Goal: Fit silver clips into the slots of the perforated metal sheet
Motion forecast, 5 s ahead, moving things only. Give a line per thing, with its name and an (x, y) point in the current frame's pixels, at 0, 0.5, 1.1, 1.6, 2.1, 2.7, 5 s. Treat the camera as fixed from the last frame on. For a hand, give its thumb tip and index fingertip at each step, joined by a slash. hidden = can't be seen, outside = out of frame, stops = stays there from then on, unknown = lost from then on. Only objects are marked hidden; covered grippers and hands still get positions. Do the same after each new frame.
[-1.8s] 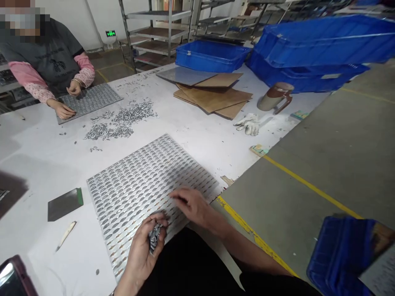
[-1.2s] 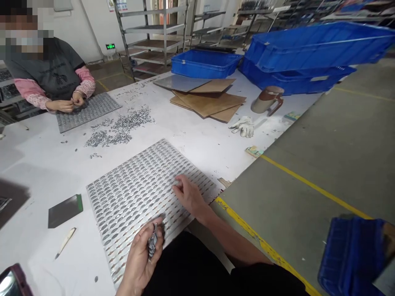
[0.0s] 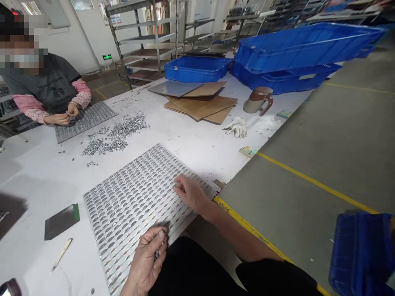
handful of small silver clips: (157, 253) (167, 228) (163, 230) (164, 231) (171, 224) (163, 227) (158, 243)
left hand: (164, 230)/(166, 231) (170, 212)/(170, 217) (165, 214)/(169, 215) (169, 212)/(169, 216) (174, 205)/(175, 215) (167, 211)/(169, 215) (164, 226)/(165, 230)
right hand: (176, 189)/(174, 187) (180, 194)/(182, 200) (183, 180)/(180, 183) (179, 200)/(179, 203) (181, 204)/(182, 208) (186, 174)/(186, 179) unknown

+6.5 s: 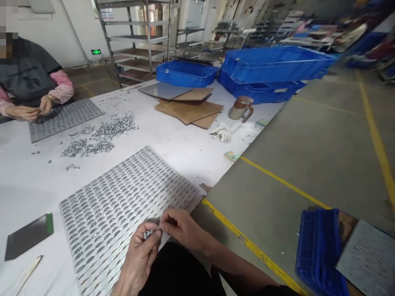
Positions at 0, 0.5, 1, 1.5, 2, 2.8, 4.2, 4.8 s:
handful of small silver clips: (148, 234) (144, 248) (133, 268) outside outside outside outside outside
left hand: (158, 230)/(155, 230) (149, 229)/(150, 231) (140, 246)/(141, 242) outside outside outside outside outside
right hand: (163, 222)/(165, 227) (178, 175)/(178, 179) (166, 201)/(168, 204) outside (92, 284)/(87, 285) (86, 287)/(87, 288) outside (106, 266)/(103, 269)

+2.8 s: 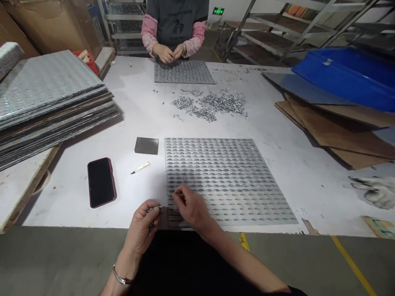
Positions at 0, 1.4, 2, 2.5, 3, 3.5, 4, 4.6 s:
handful of small silver clips: (151, 220) (169, 211) (163, 216) (170, 221) (184, 217) (178, 219) (183, 222) (191, 224)
left hand: (159, 207)/(157, 207) (182, 208)/(177, 212) (165, 200)/(165, 203) (177, 207)/(176, 203) (194, 207)/(189, 213) (183, 203)/(183, 203) (190, 207)/(191, 201) (199, 208)/(198, 207)
right hand: (174, 195)/(174, 196) (186, 212)/(184, 211) (190, 195)/(187, 195) (192, 193)/(189, 196) (200, 212)/(195, 208) (201, 193)/(198, 195) (204, 197)/(202, 197) (212, 201)/(209, 204)

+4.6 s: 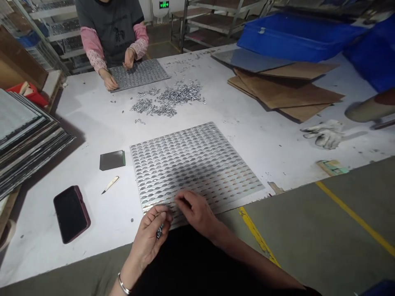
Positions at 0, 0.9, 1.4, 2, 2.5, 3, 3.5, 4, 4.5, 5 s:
handful of small silver clips: (159, 231) (163, 217) (161, 228) (172, 225) (169, 222) (170, 228) (173, 225) (172, 217) (174, 222) (180, 227)
left hand: (165, 212)/(167, 211) (173, 210)/(171, 215) (168, 213)/(169, 209) (175, 207)/(176, 216) (171, 207)/(176, 209) (175, 210)/(178, 213) (179, 208)/(176, 212) (175, 204)/(180, 203) (179, 205)/(179, 210) (185, 210)/(186, 212)
right hand: (177, 201)/(176, 204) (179, 217)/(178, 218) (187, 187)/(187, 193) (187, 214)/(185, 216) (196, 193)/(193, 194) (189, 183)/(189, 188) (191, 200)/(189, 202) (203, 190)/(201, 194) (196, 181)/(196, 185) (194, 211)/(189, 208)

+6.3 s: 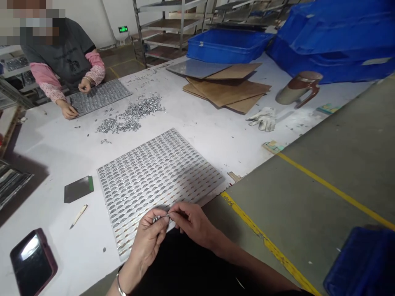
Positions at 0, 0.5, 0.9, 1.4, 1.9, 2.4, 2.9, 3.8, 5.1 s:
handful of small silver clips: (156, 220) (152, 231) (156, 232) (163, 223) (162, 219) (162, 228) (161, 221) (164, 220) (163, 219)
left hand: (169, 216)/(166, 216) (158, 214)/(158, 216) (163, 217)/(163, 212) (168, 205)/(168, 215) (165, 207)/(166, 208) (167, 210)/(169, 216) (169, 210)/(166, 210) (169, 207)/(171, 206) (168, 204)/(168, 207)
right hand: (172, 213)/(172, 220) (181, 182)/(181, 187) (183, 192)/(183, 195) (173, 213)/(172, 215) (177, 202)/(178, 208) (185, 176)/(188, 181) (179, 200)/(180, 205) (193, 173)/(192, 168) (189, 173)/(189, 175)

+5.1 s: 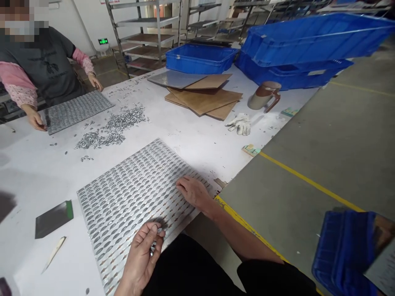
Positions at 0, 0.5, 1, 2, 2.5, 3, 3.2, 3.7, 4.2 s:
handful of small silver clips: (153, 246) (158, 247) (156, 246) (162, 240) (169, 235) (166, 244) (167, 243) (165, 243) (163, 242)
left hand: (157, 227)/(158, 229) (161, 227)/(162, 231) (157, 226)/(162, 226) (169, 221)/(168, 221) (174, 220)/(175, 217) (174, 226)/(173, 229) (175, 227)/(174, 229) (173, 227)/(172, 229) (170, 227)/(170, 228)
right hand: (178, 186)/(178, 188) (168, 230)/(167, 232) (187, 184)/(186, 187) (185, 208)/(184, 210) (186, 203)/(184, 204) (189, 176)/(186, 178) stops

